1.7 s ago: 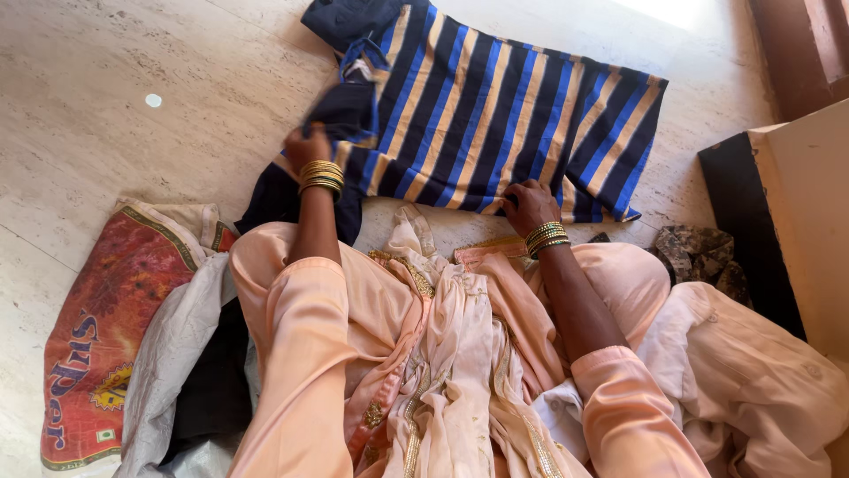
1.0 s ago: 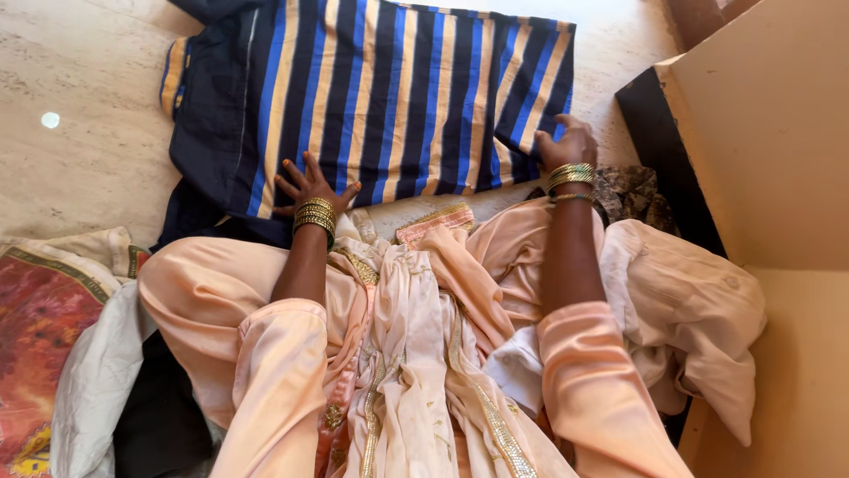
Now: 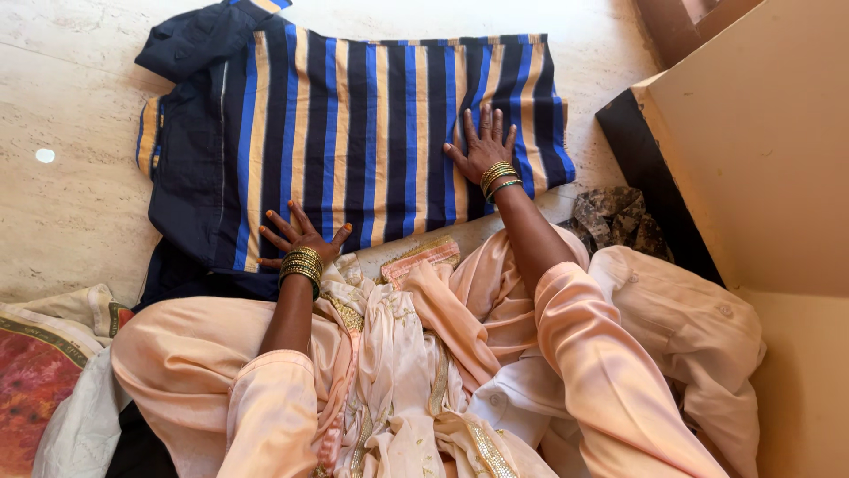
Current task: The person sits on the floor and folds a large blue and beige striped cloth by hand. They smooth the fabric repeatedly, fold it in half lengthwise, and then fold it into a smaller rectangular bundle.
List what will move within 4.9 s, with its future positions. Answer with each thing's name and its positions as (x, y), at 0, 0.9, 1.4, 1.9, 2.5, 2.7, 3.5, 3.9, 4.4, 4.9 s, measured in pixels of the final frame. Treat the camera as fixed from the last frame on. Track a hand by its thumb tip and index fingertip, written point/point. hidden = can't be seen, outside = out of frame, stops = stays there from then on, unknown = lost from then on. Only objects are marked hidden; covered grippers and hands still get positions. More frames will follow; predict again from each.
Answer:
navy, blue and beige striped shirt: (356, 142) (352, 153) (363, 149) (372, 154) (368, 152) (362, 146) (354, 135) (352, 136) (345, 131) (350, 137)
left hand: (354, 228)/(292, 201) (358, 231)/(296, 207) (357, 232)/(298, 209) (354, 230)/(303, 207) (348, 223)/(288, 209) (344, 216)/(289, 197) (355, 198)/(297, 167) (335, 174)/(286, 154) (378, 170)/(350, 137) (307, 167)/(264, 150)
right hand: (444, 147)/(468, 112) (529, 172)/(535, 166) (554, 156)/(555, 156) (551, 185)/(568, 182) (563, 185)/(584, 164) (500, 160)/(523, 134) (452, 188)/(472, 140) (435, 169)/(463, 125) (380, 187)/(390, 147) (466, 146)/(490, 112)

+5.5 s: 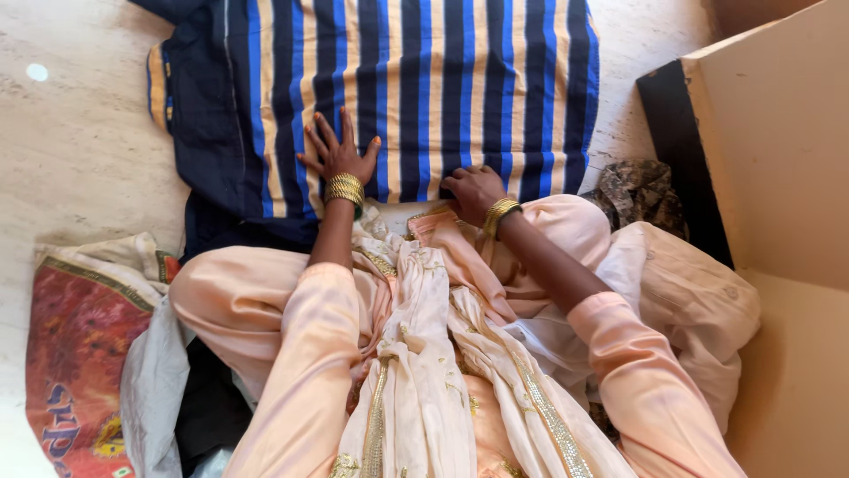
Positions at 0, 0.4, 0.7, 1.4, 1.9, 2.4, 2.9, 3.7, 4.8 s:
navy, blue and beige striped shirt: (374, 90) (382, 95) (384, 96) (385, 108) (377, 98) (366, 94) (368, 93) (371, 94) (373, 98)
left hand: (380, 139)/(343, 107) (325, 151)/(289, 139) (371, 196)/(313, 174) (343, 187)/(286, 181) (406, 160)/(386, 129) (420, 167)/(393, 128) (421, 164)/(393, 125) (422, 164)/(394, 124) (437, 121)/(414, 83)
right hand: (454, 199)/(448, 188) (466, 193)/(457, 186) (417, 252)/(421, 247) (447, 222)/(449, 209) (430, 147)/(449, 109) (423, 87)/(437, 43) (432, 92)/(449, 47) (406, 118)/(417, 73) (425, 110)/(447, 70)

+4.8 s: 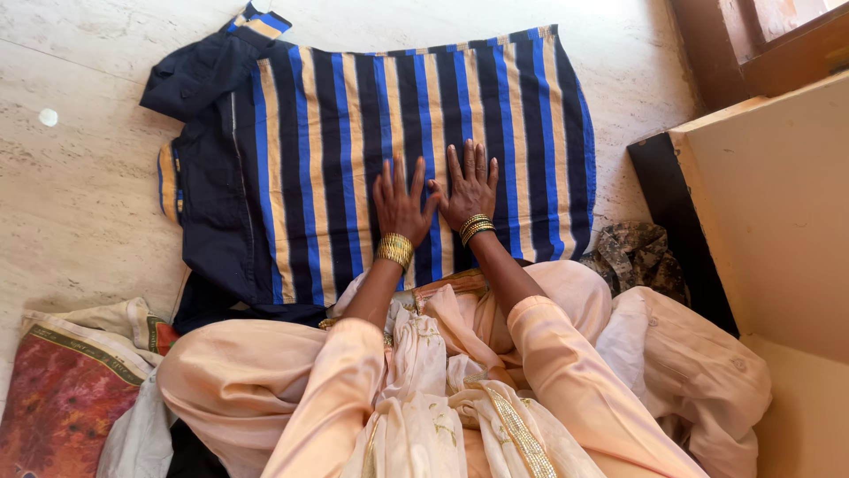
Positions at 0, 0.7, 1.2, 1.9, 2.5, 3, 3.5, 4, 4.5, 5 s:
left hand: (441, 193)/(420, 157) (189, 155)/(157, 145) (131, 175)/(139, 181) (205, 161)/(165, 159) (400, 227)/(358, 205) (418, 238)/(384, 208) (307, 128)/(279, 107) (208, 26)/(184, 33) (356, 144)/(308, 120) (400, 221)/(358, 196)
right hand: (430, 181)/(452, 145) (430, 181)/(455, 146) (431, 181)/(454, 145) (431, 183)/(454, 147) (417, 227)/(431, 184) (419, 232)/(429, 191) (415, 235)/(428, 195) (415, 235)/(429, 195) (415, 234)/(428, 194) (424, 226)/(437, 188)

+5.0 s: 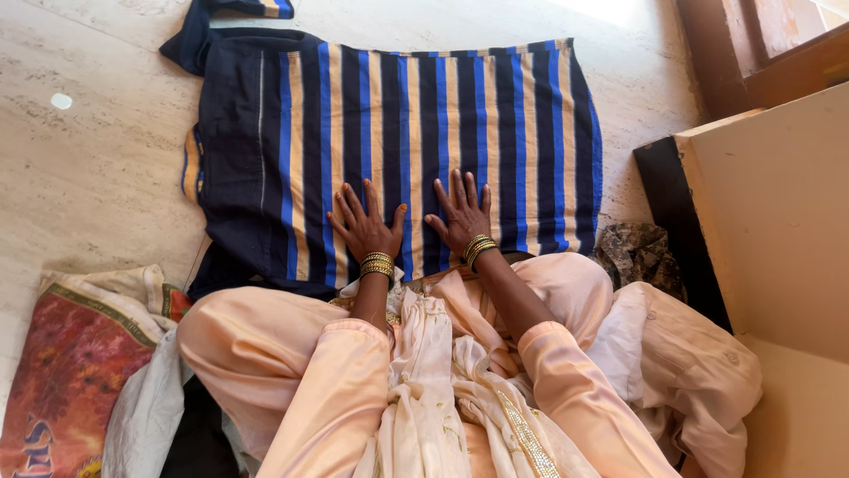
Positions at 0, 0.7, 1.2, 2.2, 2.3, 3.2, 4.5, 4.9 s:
navy, blue and beige striped shirt: (395, 165) (397, 165) (397, 160) (401, 161) (394, 160) (388, 150) (381, 148) (391, 134)
right hand: (428, 214)/(442, 178) (465, 151)/(489, 121) (397, 174)/(413, 134) (468, 153)/(493, 122) (460, 161)/(483, 126) (469, 146)/(487, 110) (556, 168)/(587, 131) (518, 155)/(530, 116)

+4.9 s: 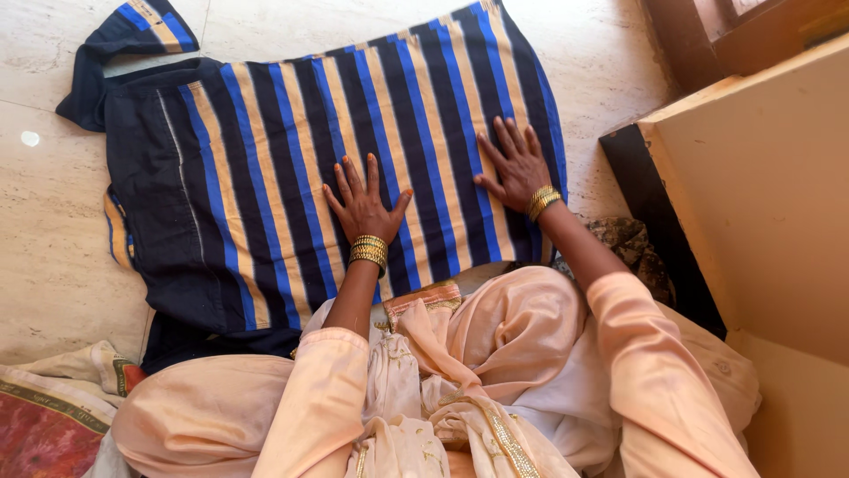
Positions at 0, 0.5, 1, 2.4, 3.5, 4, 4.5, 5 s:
navy, blue and beige striped shirt: (336, 177) (329, 178) (325, 187) (321, 193) (334, 203) (328, 195) (329, 194) (321, 194)
left hand: (410, 191)/(369, 155) (381, 220)/(346, 192) (386, 222)/(350, 193) (449, 229)/(416, 194) (387, 215)/(367, 185) (320, 214)/(291, 192) (272, 212)/(230, 205) (341, 165)/(307, 137)
right hand: (474, 177)/(482, 132) (420, 236)/(414, 185) (518, 186)/(552, 143) (493, 222)/(514, 173) (382, 222)/(389, 180) (410, 193)/(431, 152) (445, 169)/(474, 137) (386, 192)/(393, 153)

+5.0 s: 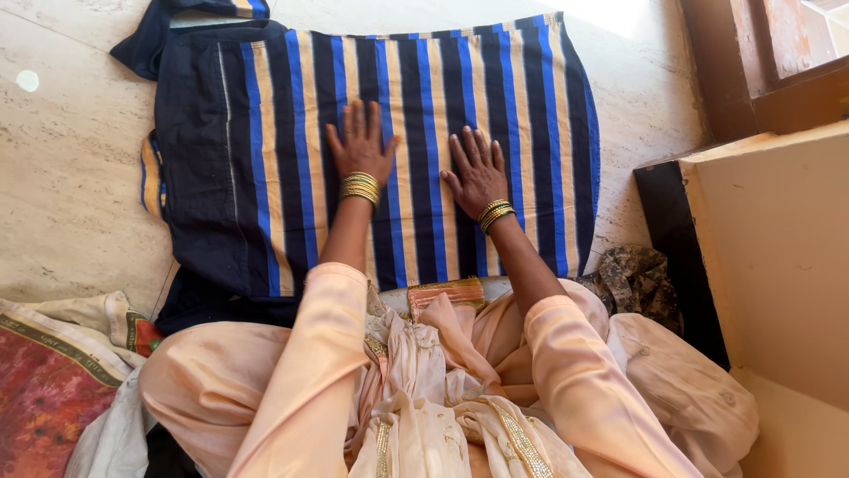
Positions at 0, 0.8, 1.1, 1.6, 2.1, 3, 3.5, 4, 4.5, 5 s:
navy, blue and beige striped shirt: (375, 161) (393, 163) (396, 162) (390, 166) (388, 163) (375, 158) (395, 163) (385, 168) (385, 165) (371, 174)
left hand: (401, 137)/(374, 102) (437, 216)/(411, 182) (442, 223)/(414, 189) (446, 226)/(412, 190) (444, 223)/(410, 185) (438, 223)/(403, 185) (441, 225)/(408, 188) (359, 194)/(322, 165) (285, 198)/(242, 204) (297, 214)/(256, 222)
right hand: (442, 172)/(455, 135) (441, 207)/(439, 178) (423, 187)/(418, 162) (443, 99)/(442, 81) (454, 78)/(475, 45) (454, 129)/(467, 90) (434, 175)/(445, 137) (438, 186)/(454, 148) (443, 192)/(459, 157) (432, 231)/(446, 200)

